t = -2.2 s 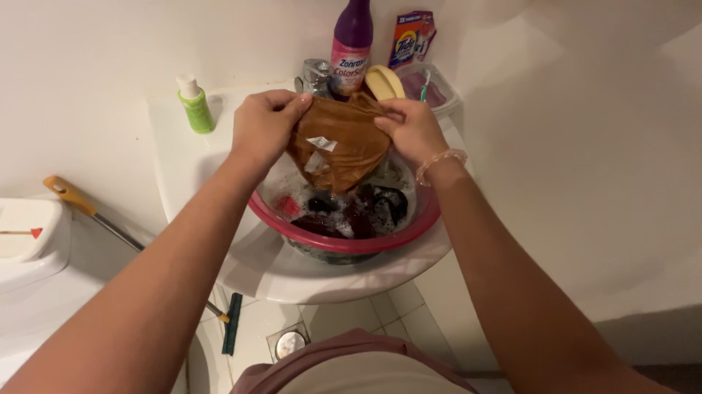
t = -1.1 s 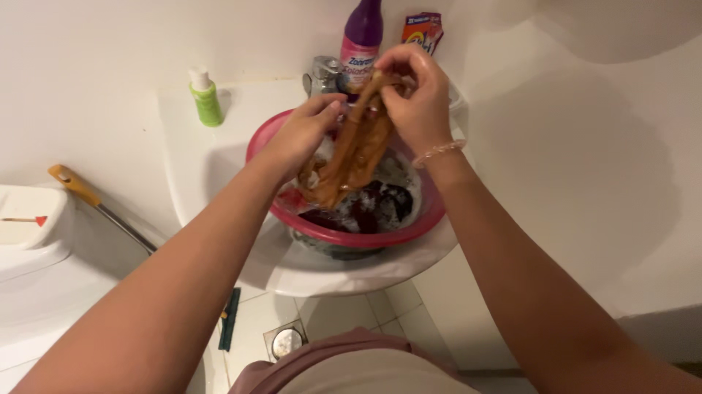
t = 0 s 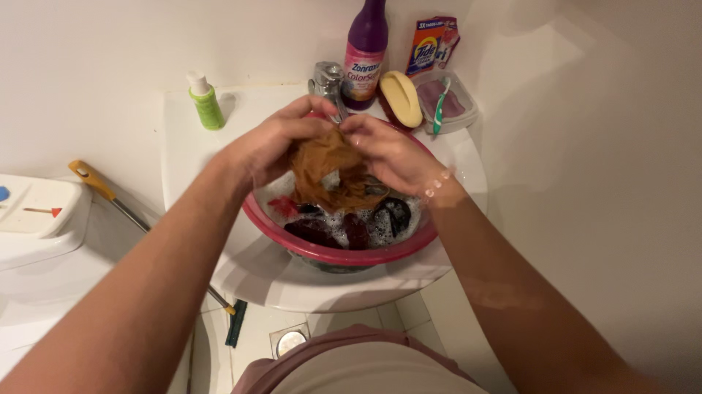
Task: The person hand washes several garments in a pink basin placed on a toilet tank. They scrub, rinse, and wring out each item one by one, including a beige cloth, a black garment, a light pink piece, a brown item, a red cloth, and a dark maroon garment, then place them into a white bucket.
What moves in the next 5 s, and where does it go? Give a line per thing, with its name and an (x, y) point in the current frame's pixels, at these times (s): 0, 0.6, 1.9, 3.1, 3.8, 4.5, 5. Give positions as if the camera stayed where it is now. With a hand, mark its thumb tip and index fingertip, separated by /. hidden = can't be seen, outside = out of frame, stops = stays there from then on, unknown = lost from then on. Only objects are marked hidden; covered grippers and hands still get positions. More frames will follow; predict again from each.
brown underwear: (329, 170) (340, 175) (338, 198) hidden (341, 202) (338, 193) (344, 162)
left hand: (325, 130)/(330, 117) (324, 159)/(327, 157) (331, 198)/(321, 203) (325, 156)/(354, 167) (333, 158)/(351, 172) (332, 212)/(330, 211) (363, 198)/(343, 157)
right hand: (356, 141)/(340, 132) (371, 141)/(370, 147) (340, 195)/(357, 188) (313, 162)/(322, 163) (338, 144)/(344, 164) (341, 212)/(346, 203) (349, 141)/(339, 136)

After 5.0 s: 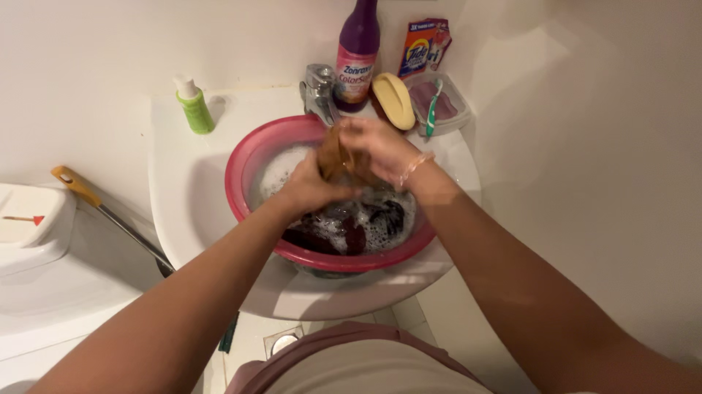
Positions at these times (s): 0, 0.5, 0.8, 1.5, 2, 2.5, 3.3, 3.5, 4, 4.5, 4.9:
brown underwear: (338, 156) (343, 128) (334, 120) hidden hidden (339, 156) (18, 254) outside outside stops
left hand: (357, 192)/(336, 152) (350, 128)/(350, 83) (331, 121)/(342, 74) (339, 170)/(325, 168) (337, 137)/(346, 101) (332, 162)/(320, 122) (20, 328)/(17, 311) outside outside (88, 293)/(93, 286) (193, 209)/(211, 216)
right hand: (342, 136)/(332, 131) (326, 178)/(314, 152) (320, 162)/(312, 135) (334, 151)/(329, 136) (322, 160)/(339, 153) (323, 168)/(334, 173) (33, 271)/(54, 246) outside outside/(62, 360) (100, 261)/(105, 242) (326, 180)/(324, 169)

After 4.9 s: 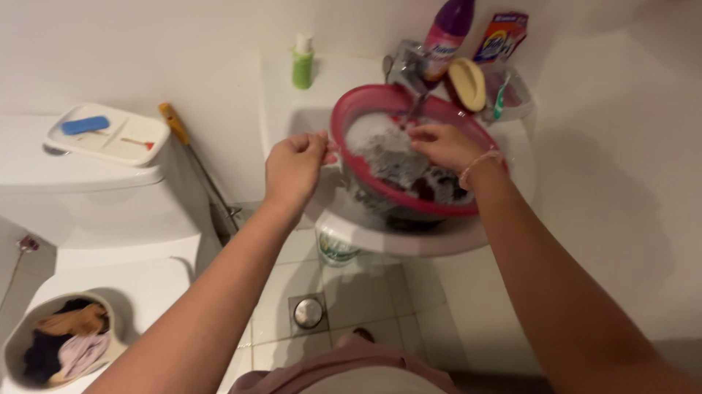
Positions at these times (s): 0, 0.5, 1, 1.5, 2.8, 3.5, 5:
red underwear: (404, 123) (401, 146) (469, 86) (441, 103) (449, 99) (436, 109) (416, 135)
left hand: (322, 139)/(332, 149) (391, 127)/(394, 114) (451, 90)/(448, 87) (378, 81)/(388, 75) (446, 106)/(427, 96) (437, 73)/(436, 70) (397, 113)/(403, 106)
right hand: (413, 144)/(409, 135) (397, 160)/(390, 148) (510, 45)/(495, 22) (522, 63)/(507, 45) (504, 52)/(475, 54) (474, 108)/(470, 99) (445, 120)/(448, 106)

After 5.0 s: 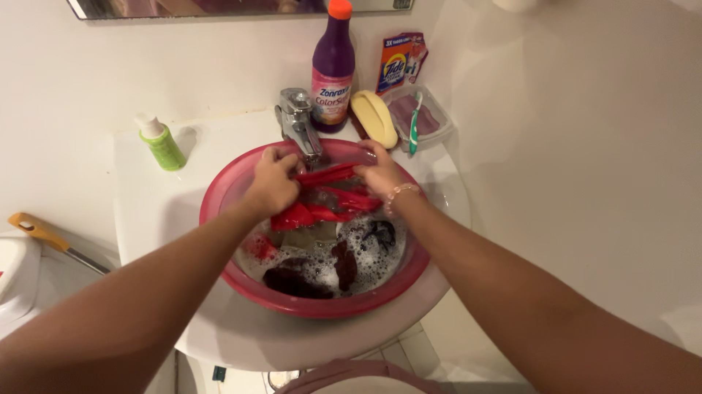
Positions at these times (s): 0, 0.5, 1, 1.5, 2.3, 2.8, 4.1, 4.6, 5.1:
red underwear: (327, 195) (325, 190) (334, 201) (342, 214) (322, 230) (313, 211) (326, 178) (284, 247) hidden
left hand: (294, 180)/(300, 170) (290, 169)/(310, 168) (332, 173)/(339, 187) (342, 182)/(352, 199) (302, 177)/(326, 188) (307, 220)/(296, 195) (304, 126)/(328, 145) (330, 197)/(332, 196) (323, 198)/(325, 161)
right hand: (357, 168)/(358, 151) (354, 153)/(358, 157) (363, 164)/(350, 173) (340, 177)/(332, 186) (309, 184)/(315, 197) (326, 208)/(322, 182) (311, 189)/(311, 156) (302, 202)/(285, 192) (321, 214)/(329, 210)

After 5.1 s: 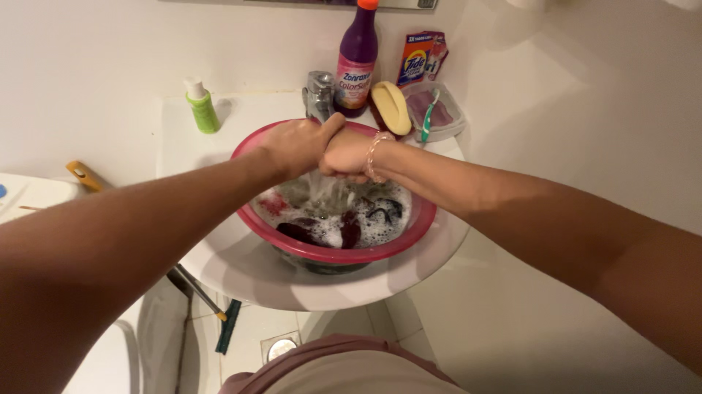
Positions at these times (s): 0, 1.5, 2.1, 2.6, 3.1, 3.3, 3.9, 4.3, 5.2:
beige underwear: hidden hidden hidden hidden hidden hidden (344, 173) (341, 174) (359, 148)
left hand: (330, 155)/(335, 123) outside outside outside (23, 237)/(22, 218) (151, 182)/(155, 162) (302, 243)/(300, 224) (289, 206)/(280, 193) (336, 194)/(323, 174)
right hand: (327, 171)/(334, 168) outside/(24, 379) outside outside outside (256, 189)/(258, 185) (348, 188)/(347, 169) (368, 172)/(351, 167) (364, 122)/(359, 127)

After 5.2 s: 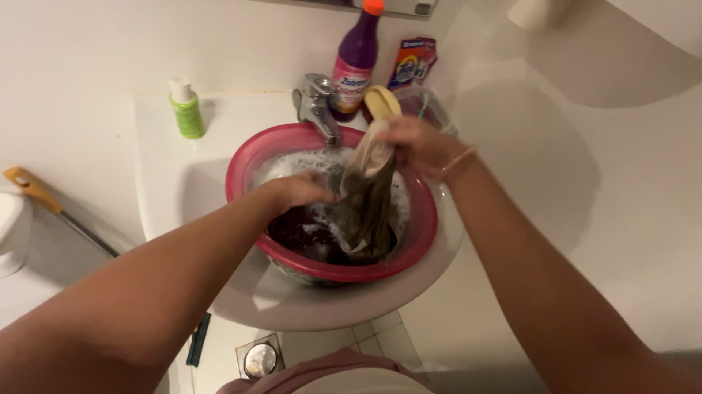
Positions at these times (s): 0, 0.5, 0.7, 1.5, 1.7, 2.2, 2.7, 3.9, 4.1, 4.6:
beige underwear: (370, 159) (368, 126) (348, 154) (305, 165) (318, 158) (319, 191) (313, 172) (359, 176) (351, 174) (340, 166)
left hand: (338, 200)/(323, 179) (326, 128)/(327, 148) (299, 129)/(291, 110) (287, 132)/(305, 128) (276, 130)/(284, 125) (303, 211)/(317, 209) (326, 120)/(319, 135) (297, 182)/(298, 176) (340, 187)/(329, 162) (292, 118)/(286, 119)
right hand: (376, 135)/(370, 139) (402, 117)/(402, 102) (388, 148)/(387, 134) (329, 166)/(328, 155) (356, 156)/(362, 150) (327, 198)/(318, 183) (313, 205)/(315, 192) (396, 134)/(387, 128) (358, 154)/(346, 122) (373, 148)/(372, 137)

